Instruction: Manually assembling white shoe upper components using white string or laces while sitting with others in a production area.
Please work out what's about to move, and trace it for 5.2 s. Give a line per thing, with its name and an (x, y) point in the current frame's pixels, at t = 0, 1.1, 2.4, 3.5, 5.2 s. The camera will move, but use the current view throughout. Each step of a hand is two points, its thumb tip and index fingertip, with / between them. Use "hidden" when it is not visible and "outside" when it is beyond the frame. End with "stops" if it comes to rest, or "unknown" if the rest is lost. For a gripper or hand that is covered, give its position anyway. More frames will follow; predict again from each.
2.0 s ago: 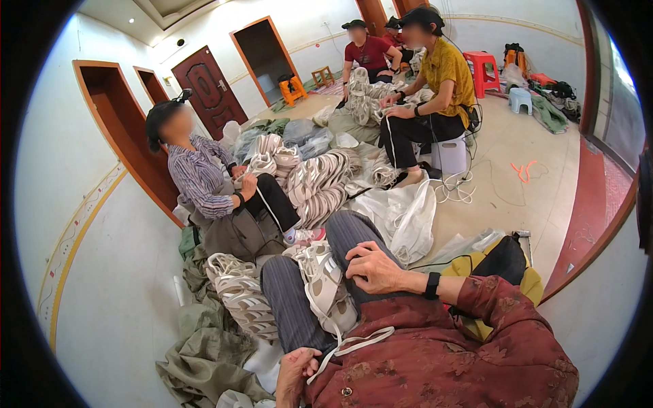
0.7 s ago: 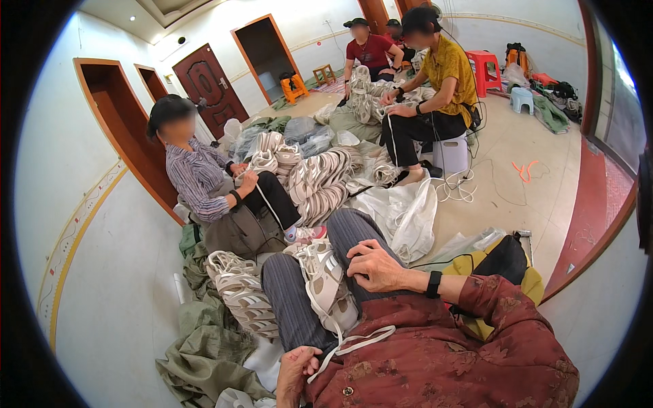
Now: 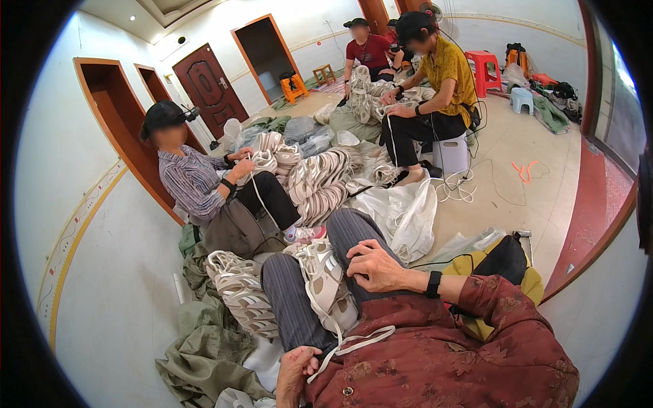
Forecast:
white shoelace: (341, 345) (354, 331) (356, 328) (357, 322) (358, 322)
left hand: (309, 348)/(317, 352) (343, 325)/(345, 313) (333, 328)/(342, 320) (339, 325)/(349, 317) (339, 324)/(350, 314)
right hand: (359, 276)/(354, 275) (368, 316)/(343, 305) (351, 325)/(333, 325) (348, 318)/(340, 324) (346, 318)/(340, 326)

